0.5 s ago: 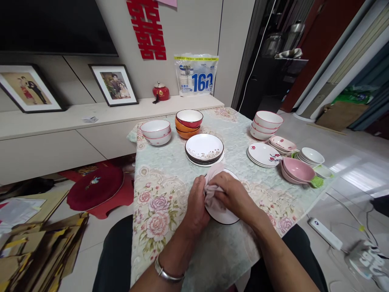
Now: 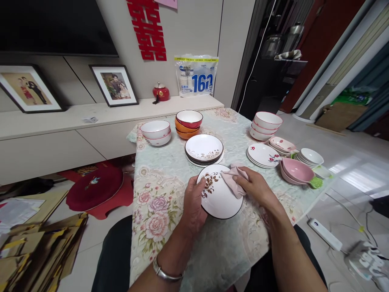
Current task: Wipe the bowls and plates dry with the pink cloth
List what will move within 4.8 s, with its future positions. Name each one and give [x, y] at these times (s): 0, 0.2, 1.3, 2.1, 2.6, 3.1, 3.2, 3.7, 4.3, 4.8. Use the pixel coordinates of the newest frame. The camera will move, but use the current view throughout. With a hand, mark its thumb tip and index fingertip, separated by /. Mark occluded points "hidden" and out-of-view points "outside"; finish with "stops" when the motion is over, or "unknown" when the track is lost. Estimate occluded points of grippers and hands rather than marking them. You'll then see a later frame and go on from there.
white plate with brown floral pattern: [220, 191] [224, 192] [246, 195] [233, 201] [233, 204] [224, 191] [225, 191] [231, 203] [227, 197] [230, 203]
pink cloth: [235, 181] [237, 182] hidden [238, 177] [212, 185] [232, 177] [232, 177] [218, 184] [230, 181] [224, 187]
left hand: [209, 177]/[203, 177] [210, 177]/[208, 176] [239, 209]/[246, 200] [234, 197]/[228, 182] [234, 199]/[229, 185] [225, 190]/[217, 174] [227, 193]/[219, 174] [232, 203]/[228, 183] [228, 200]/[222, 177] [229, 204]/[226, 180]

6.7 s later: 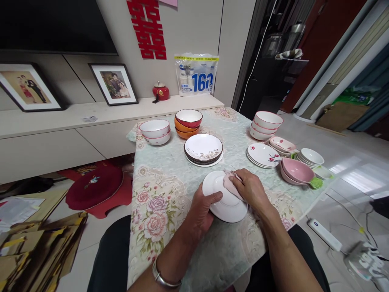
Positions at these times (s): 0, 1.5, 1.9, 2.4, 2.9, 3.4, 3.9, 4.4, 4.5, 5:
white plate with brown floral pattern: [225, 196] [229, 200] [229, 203] [224, 194] [229, 200] [229, 203] [226, 197] [228, 201] [228, 202] [229, 193]
pink cloth: [232, 184] [225, 183] [222, 184] [231, 177] [232, 181] [228, 186] [224, 182] [226, 184] [215, 188] [237, 182]
left hand: [226, 195]/[219, 176] [228, 204]/[223, 178] [229, 204]/[224, 179] [228, 199]/[220, 175] [229, 206]/[226, 179] [228, 206]/[226, 180] [228, 200]/[222, 178] [227, 204]/[224, 179] [228, 204]/[224, 181] [226, 194]/[221, 176]
right hand: [232, 176]/[231, 180] [227, 177]/[222, 173] [221, 183]/[216, 179] [230, 176]/[226, 172] [227, 176]/[223, 173] [223, 182]/[218, 177] [222, 181]/[217, 175] [225, 179]/[219, 174] [221, 185]/[213, 179] [231, 174]/[228, 168]

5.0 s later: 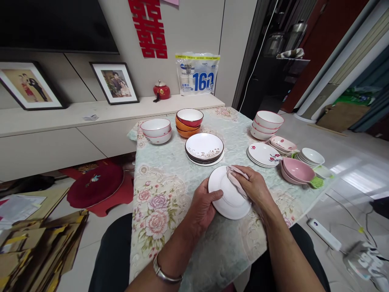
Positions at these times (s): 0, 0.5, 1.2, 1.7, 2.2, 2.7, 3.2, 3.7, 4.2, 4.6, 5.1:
white plate with brown floral pattern: [230, 192] [230, 195] [233, 199] [230, 195] [230, 195] [231, 194] [231, 195] [229, 194] [227, 192] [230, 193] [232, 193]
pink cloth: [238, 181] [220, 186] [232, 185] [218, 186] [223, 184] [232, 185] [228, 182] [224, 185] [220, 187] [228, 179] [230, 177]
left hand: [227, 193]/[221, 175] [230, 198]/[223, 176] [232, 197]/[225, 175] [230, 199]/[224, 178] [229, 196]/[223, 175] [230, 197]/[224, 175] [230, 197]/[225, 175] [223, 185]/[223, 175] [215, 181]/[219, 176] [215, 182]/[219, 177] [223, 186]/[223, 177]
right hand: [232, 173]/[229, 167] [222, 182]/[214, 176] [227, 178]/[222, 171] [220, 183]/[214, 173] [224, 181]/[218, 171] [230, 186]/[225, 169] [226, 183]/[222, 169] [227, 187]/[220, 171] [221, 186]/[220, 171] [228, 175]/[229, 164] [231, 170]/[229, 163]

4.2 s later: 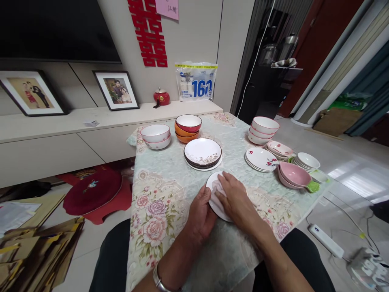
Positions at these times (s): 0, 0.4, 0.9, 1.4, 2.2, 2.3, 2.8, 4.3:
white plate with brown floral pattern: [225, 197] [228, 198] [230, 198] [235, 184] [242, 193] [238, 200] [226, 199] [227, 199]
pink cloth: [218, 191] [226, 184] [229, 182] [248, 187] [261, 175] [255, 176] hidden [215, 196]
left hand: [213, 186]/[217, 181] [213, 187]/[217, 182] [221, 191]/[221, 182] [232, 203]/[236, 190] [213, 183]/[217, 174] [219, 186]/[226, 180] [221, 196]/[217, 184] [217, 213]/[221, 183]
right hand: [219, 190]/[219, 175] [226, 179]/[227, 169] [229, 175]/[227, 168] [253, 163]/[237, 164] [252, 181]/[246, 165] [247, 184]/[241, 167] unknown

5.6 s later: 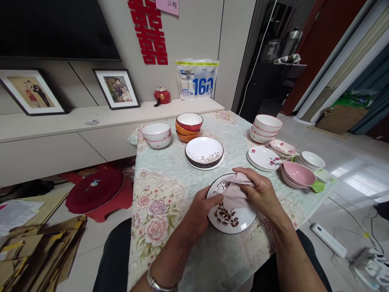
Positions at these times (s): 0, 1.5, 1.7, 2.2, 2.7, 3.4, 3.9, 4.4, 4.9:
white plate with brown floral pattern: [232, 204] [217, 190] [219, 187] [228, 204] [226, 192] [220, 196] [220, 197] [222, 198] [225, 200]
pink cloth: [237, 191] [231, 189] [233, 186] [234, 190] [237, 186] [242, 183] [223, 189] [226, 192] [226, 195]
left hand: [227, 195]/[228, 186] [209, 182]/[207, 176] [213, 184]/[209, 175] [221, 188]/[220, 183] [218, 187]/[218, 177] [211, 184]/[210, 181] [203, 181]/[212, 179] [204, 182]/[212, 181] [206, 183]/[215, 182]
right hand: [242, 183]/[232, 170] [232, 180]/[228, 176] [234, 178]/[232, 172] [235, 180]/[231, 173] [238, 177]/[236, 169] [245, 173]/[242, 166] [226, 183]/[220, 177] [226, 182]/[219, 179] [225, 184]/[217, 182]

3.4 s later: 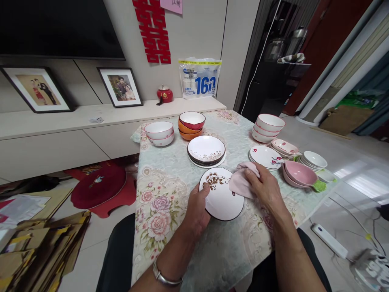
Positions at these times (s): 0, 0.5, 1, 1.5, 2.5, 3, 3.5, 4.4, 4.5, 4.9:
white plate with brown floral pattern: [222, 194] [222, 195] [224, 196] [226, 198] [226, 200] [226, 200] [227, 202] [226, 203] [221, 196] [222, 196]
pink cloth: [243, 181] [225, 187] [227, 190] [227, 192] [220, 188] [229, 195] [205, 187] [222, 196] [230, 195] [234, 198]
left hand: [213, 182]/[212, 179] [205, 179]/[213, 177] [206, 180]/[214, 179] [208, 181]/[217, 180] [212, 182]/[213, 182] [218, 188]/[212, 180] [217, 202]/[214, 184] [217, 196]/[212, 182] [214, 194]/[208, 179] [215, 189]/[212, 177]
right hand: [247, 171]/[243, 165] [228, 181]/[222, 175] [227, 180]/[221, 177] [226, 182]/[218, 180] [225, 185]/[219, 179] [233, 180]/[229, 179] [213, 187]/[204, 180] [224, 181]/[216, 173] [230, 178]/[225, 175] [232, 178]/[229, 171]

